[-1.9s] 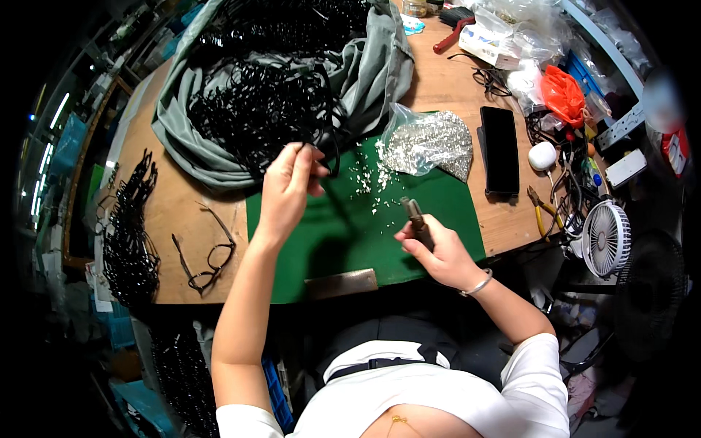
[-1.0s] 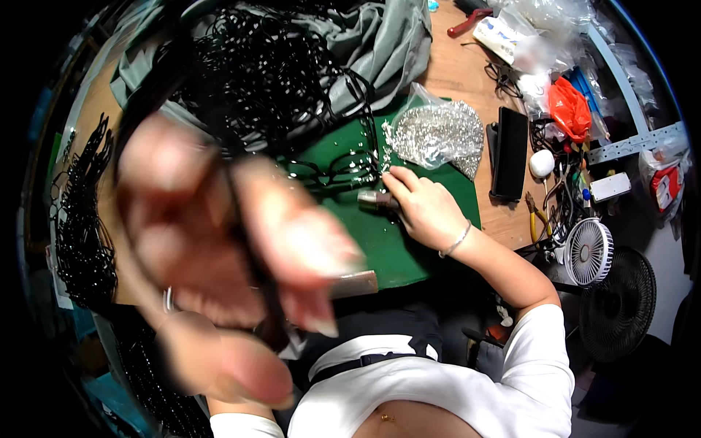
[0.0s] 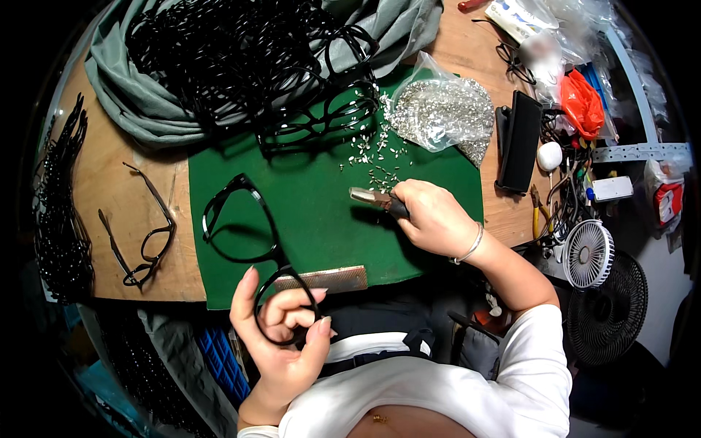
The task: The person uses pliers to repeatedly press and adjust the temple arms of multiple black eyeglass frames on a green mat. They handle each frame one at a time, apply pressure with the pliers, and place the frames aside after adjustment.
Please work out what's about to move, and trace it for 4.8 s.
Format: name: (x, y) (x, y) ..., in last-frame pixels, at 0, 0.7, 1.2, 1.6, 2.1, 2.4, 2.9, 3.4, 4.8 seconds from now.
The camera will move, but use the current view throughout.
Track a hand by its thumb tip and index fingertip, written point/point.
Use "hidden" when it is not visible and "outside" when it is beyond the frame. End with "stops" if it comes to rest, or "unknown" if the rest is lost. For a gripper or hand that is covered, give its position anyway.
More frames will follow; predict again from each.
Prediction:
pliers with dark handles: (382, 201) (395, 259) (380, 248) (368, 258) (361, 271) (365, 207) (410, 197) (383, 206) (371, 318)
black eyeglass frame: (274, 261) (293, 229) (317, 220) (291, 225) (291, 230) (272, 173) (291, 213) (276, 235) (260, 245)
left hand: (326, 321)/(245, 268) (368, 301)/(279, 254) (370, 305)/(296, 240) (362, 330)/(277, 245) (352, 334)/(271, 250) (345, 266)/(264, 185) (342, 291)/(273, 226) (337, 312)/(262, 254) (323, 351)/(229, 256)
right hand: (401, 216)/(403, 204) (371, 288)/(374, 272) (363, 299)/(367, 291) (356, 313)/(356, 309) (341, 320)/(354, 313) (341, 246)/(344, 258) (409, 222)/(405, 210) (398, 226)/(397, 214) (368, 353)/(364, 333)

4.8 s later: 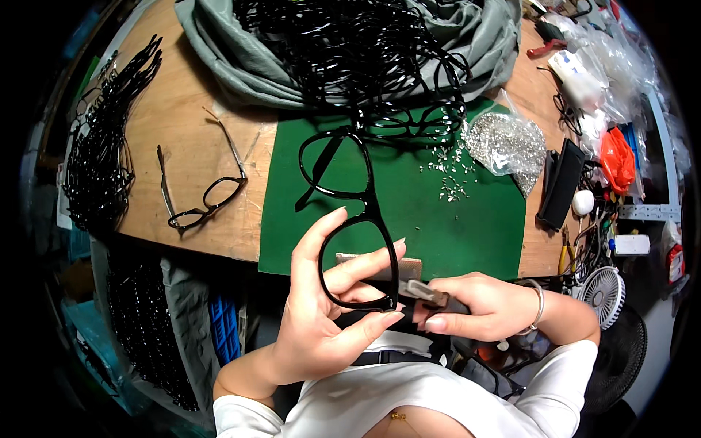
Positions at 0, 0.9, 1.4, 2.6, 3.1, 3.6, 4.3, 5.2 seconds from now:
pliers with dark handles: (434, 298) (412, 256) (409, 225) (443, 211) (447, 216) (438, 197) (456, 203) (431, 283)
black eyeglass frame: (367, 205) (366, 221) (376, 275) (401, 268) (394, 238) (383, 250) (411, 250) (377, 296)
left hand: (395, 316)/(331, 209) (393, 307)/(352, 225) (386, 341)/(376, 275) (413, 301)/(405, 251) (402, 270)/(397, 234) (395, 280)/(384, 241) (423, 283)/(410, 237) (389, 327)/(399, 287)
right hand: (429, 327)/(420, 314) (424, 266)/(429, 224) (430, 237)/(430, 223) (418, 247)/(418, 244) (440, 235)/(442, 220) (448, 210)/(448, 195) (426, 227)/(424, 228) (431, 306)/(429, 289)

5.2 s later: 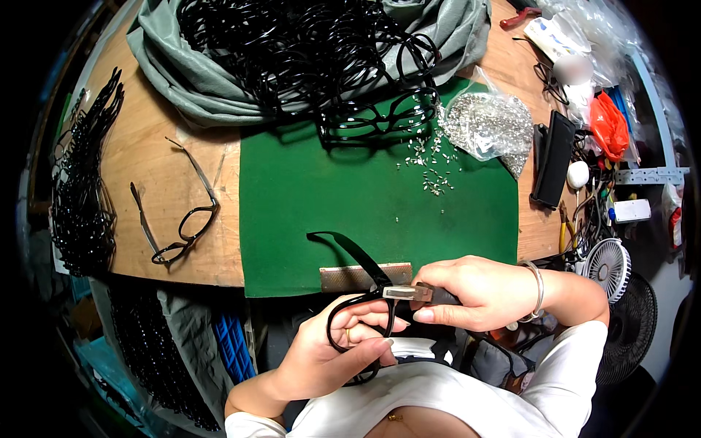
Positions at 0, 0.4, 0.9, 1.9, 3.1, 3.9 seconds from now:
pliers with dark handles: (419, 293) (420, 289) (424, 238) (442, 251) (428, 245) (426, 237)
black eyeglass frame: (364, 312) (372, 311) (301, 257) (192, 234) stops
black eyeglass frame: (375, 128) (375, 128) (375, 128) (412, 128) (336, 209) (350, 197)
left hand: (379, 345)/(385, 301) (388, 341)/(390, 298) (308, 287)/(299, 246) (378, 138)/(370, 134) (393, 281)/(323, 226) (405, 312)/(326, 219)
right hand: (420, 320)/(419, 298) (422, 312)/(432, 291) (416, 261)/(421, 248) (438, 268)/(440, 254) (409, 273)/(408, 250) (408, 291)/(400, 286)

